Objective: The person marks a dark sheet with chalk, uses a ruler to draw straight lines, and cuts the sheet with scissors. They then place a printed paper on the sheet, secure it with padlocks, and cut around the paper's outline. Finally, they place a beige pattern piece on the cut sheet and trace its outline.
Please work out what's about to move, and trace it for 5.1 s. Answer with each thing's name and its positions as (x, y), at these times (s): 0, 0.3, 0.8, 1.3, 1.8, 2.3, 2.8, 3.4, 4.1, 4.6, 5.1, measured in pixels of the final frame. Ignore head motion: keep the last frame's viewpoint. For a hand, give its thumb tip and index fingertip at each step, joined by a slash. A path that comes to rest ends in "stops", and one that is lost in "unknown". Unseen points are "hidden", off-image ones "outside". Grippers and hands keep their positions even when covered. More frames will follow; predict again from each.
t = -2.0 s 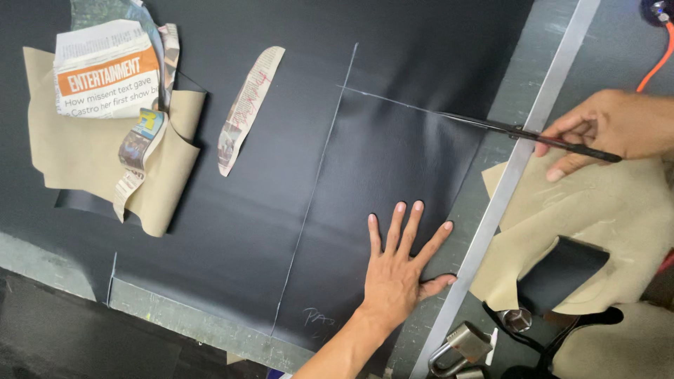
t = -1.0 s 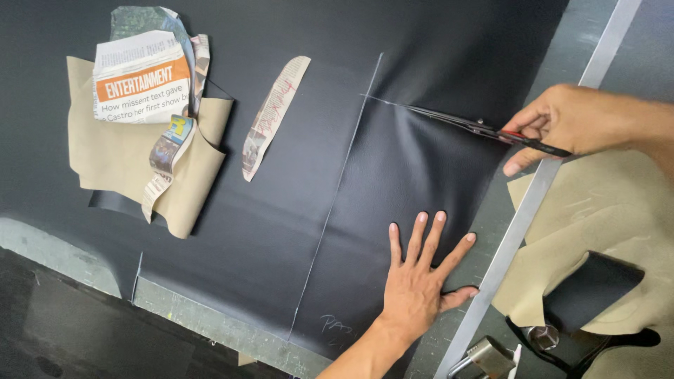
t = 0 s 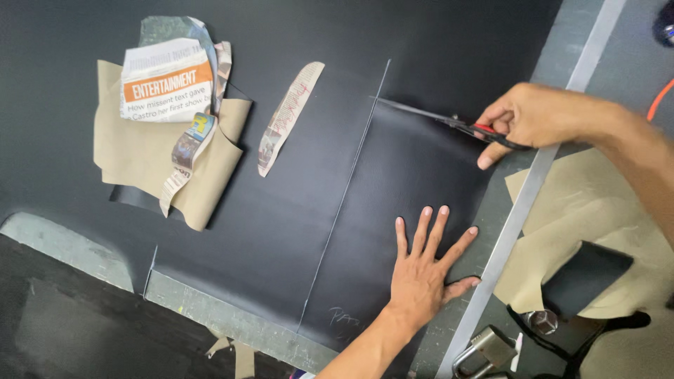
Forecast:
red and black scissors: (457, 123) (501, 191) (457, 289) (421, 312) (383, 318) stops
folded beige pattern piece: (153, 153) (153, 153) (153, 153) (153, 153) (153, 153) (103, 164) outside outside stops
newspaper piece with orange Entertainment banner: (166, 82) (166, 82) (166, 82) (166, 82) (166, 82) (150, 83) (95, 78) (91, 83) (91, 83) (27, 77) outside
pale newspaper strip with red writing: (289, 116) (289, 116) (289, 116) (289, 116) (289, 116) (289, 116) (271, 136) (198, 164) (218, 130) outside outside
colorful curled newspaper strip: (185, 158) (185, 158) (185, 158) (185, 158) (185, 158) (138, 168) (24, 146) (35, 189) (126, 141) outside outside
printed paper template with trees and RE logo: (177, 29) (177, 29) (177, 29) (177, 29) (177, 29) (164, 31) (150, 54) (118, 55) stops
left hand: (478, 285)/(474, 228) (417, 312)/(409, 274) (329, 340)/(334, 322) (238, 308)/(244, 293) (120, 248)/(89, 223) (84, 160)/(65, 136) (31, 128)/outside (106, 186)/(110, 172) (226, 110)/(230, 102) (156, 79)/(95, 26) (52, 117)/(55, 113)
right hand: (477, 171)/(483, 141) (506, 245)/(523, 198) (448, 320)/(462, 290) (410, 334)/(437, 312) (224, 237)/(250, 213) (154, 212)/(177, 181) (224, 187)/(243, 154) (197, 208)/(191, 188) (181, 239)/(179, 210) (228, 245)/(240, 220) (199, 233)/(205, 210)

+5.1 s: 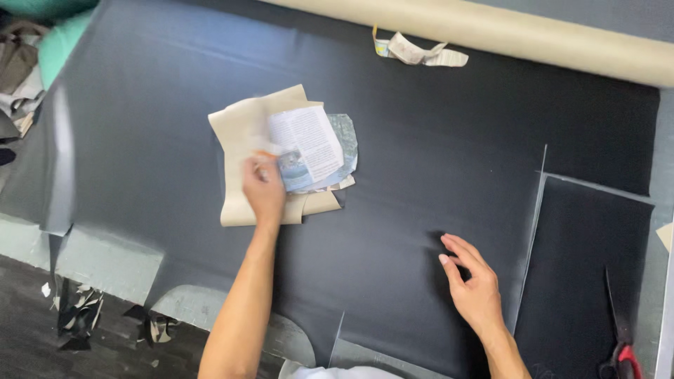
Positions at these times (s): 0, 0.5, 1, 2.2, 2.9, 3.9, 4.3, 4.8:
newspaper piece with orange Entertainment banner: (276, 142) (243, 53) (513, 130) (513, 130) (513, 130) (513, 130) hidden hidden
printed paper template with trees and RE logo: (321, 151) (321, 151) (307, 141) (455, 251) (486, 257) (533, 265) (488, 251) (467, 255)
left hand: (267, 162)/(264, 160) (208, 79)/(210, 71) (330, 153)/(311, 132) (453, 296)/(462, 268) (493, 352)/(504, 285) (502, 294)/(503, 283) (432, 281)/(432, 280) (433, 320)/(420, 300)
right hand: (443, 258)/(444, 237) (459, 272)/(460, 253) (483, 301)/(486, 284) (486, 333)/(502, 310) (515, 336)/(522, 319) (550, 335)/(556, 308) (503, 324)/(515, 295) (499, 350)/(519, 323)

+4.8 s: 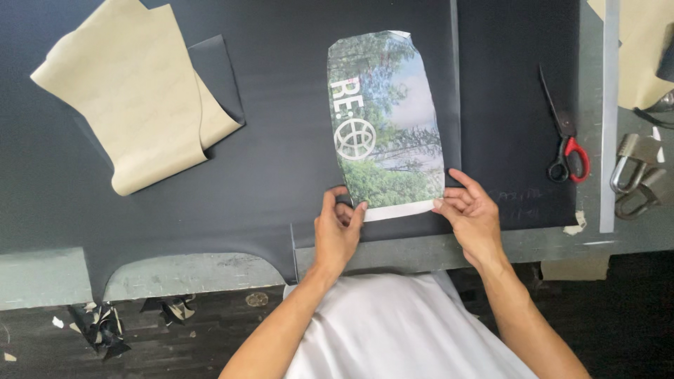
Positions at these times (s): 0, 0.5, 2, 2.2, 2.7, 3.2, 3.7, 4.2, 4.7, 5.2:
printed paper template with trees and RE logo: (385, 126) (388, 133) (388, 141) stops
metal padlock: (634, 161) (634, 161) (634, 161) (634, 161) (634, 161) (634, 161) (634, 161) (634, 161) (620, 150) (525, 165)
left hand: (364, 205)/(348, 192) (425, 207)/(423, 180) (360, 242)/(366, 185) (361, 222)/(371, 182) (382, 237)/(387, 172) (376, 246)/(378, 174) (361, 244)/(362, 181) stops
right hand: (436, 204)/(449, 172) (445, 205)/(451, 175) (436, 231)/(434, 192) (436, 232)/(433, 193) (435, 232)/(439, 185) (435, 231)/(438, 182) (435, 230)/(439, 182) (447, 223)/(457, 175) (628, 156)/(636, 128) (535, 176)/(545, 161)

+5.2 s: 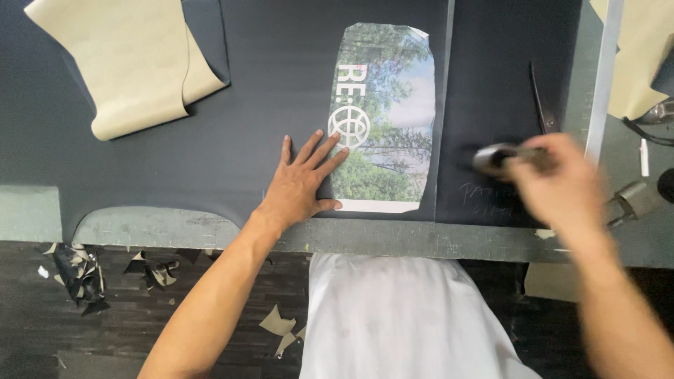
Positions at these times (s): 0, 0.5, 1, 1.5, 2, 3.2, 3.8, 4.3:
metal padlock: (511, 159) (381, 179) (387, 177) stops
metal padlock: (630, 203) (630, 203) (630, 203) (630, 203) (630, 203) (620, 191) (434, 150) (388, 78)
left hand: (336, 213)/(346, 150) (331, 215)/(342, 152) (334, 216)/(343, 152) (334, 214)/(344, 151) (339, 208)/(347, 145) (342, 203)/(350, 140) (336, 210)/(344, 136) (336, 207)/(345, 133)
right hand: (517, 170)/(530, 156) (389, 182)/(406, 188) (409, 211)/(424, 205) (409, 208)/(423, 205) (412, 203)/(427, 197) (618, 204)/(648, 175) (438, 156)/(448, 118) (390, 79)/(388, 44)

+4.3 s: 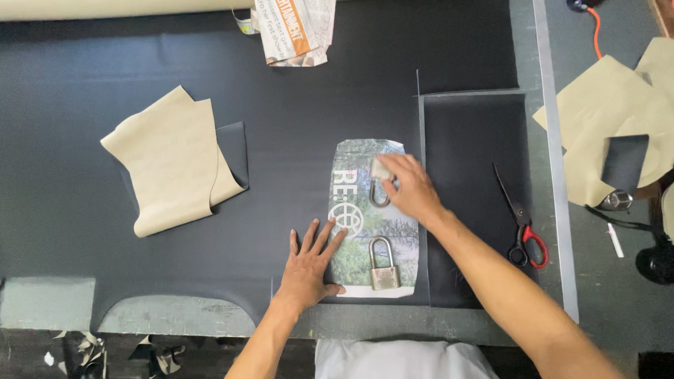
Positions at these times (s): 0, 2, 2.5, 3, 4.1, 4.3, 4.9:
metal padlock: (381, 179) hidden (393, 170) stops
long metal ruler: (555, 156) hidden hidden (314, 111) (317, 121) stops
left hand: (340, 296)/(346, 227) (361, 141)/(357, 134) (344, 146)/(340, 147) (347, 156)/(346, 137) stops

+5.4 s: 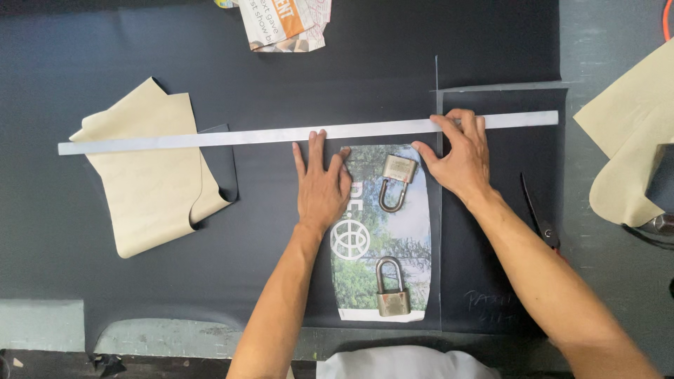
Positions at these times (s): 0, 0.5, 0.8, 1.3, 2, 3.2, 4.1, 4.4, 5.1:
long metal ruler: (310, 133) (307, 133) (309, 135) (307, 133) (301, 135) (296, 137) (295, 130) (295, 129) (305, 120)
white chalk stick: hidden hidden hidden hidden (476, 125) (381, 138) (329, 136) (442, 135) (566, 208)
left hand: (343, 170)/(346, 153) (342, 171)/(346, 156) (343, 170)/(345, 155) (344, 170)/(346, 154) (344, 171)/(346, 156) (342, 176)/(344, 156) (343, 171)/(344, 151) (340, 168)/(343, 151) (342, 145)/(340, 124)
right hand: (415, 150)/(432, 122) (415, 151)/(433, 124) (416, 151)/(434, 124) (415, 149)/(433, 122) (462, 129)/(468, 92) (383, 149)/(379, 133) (346, 145)/(341, 137) (447, 141)/(445, 134) (548, 257)/(561, 240)

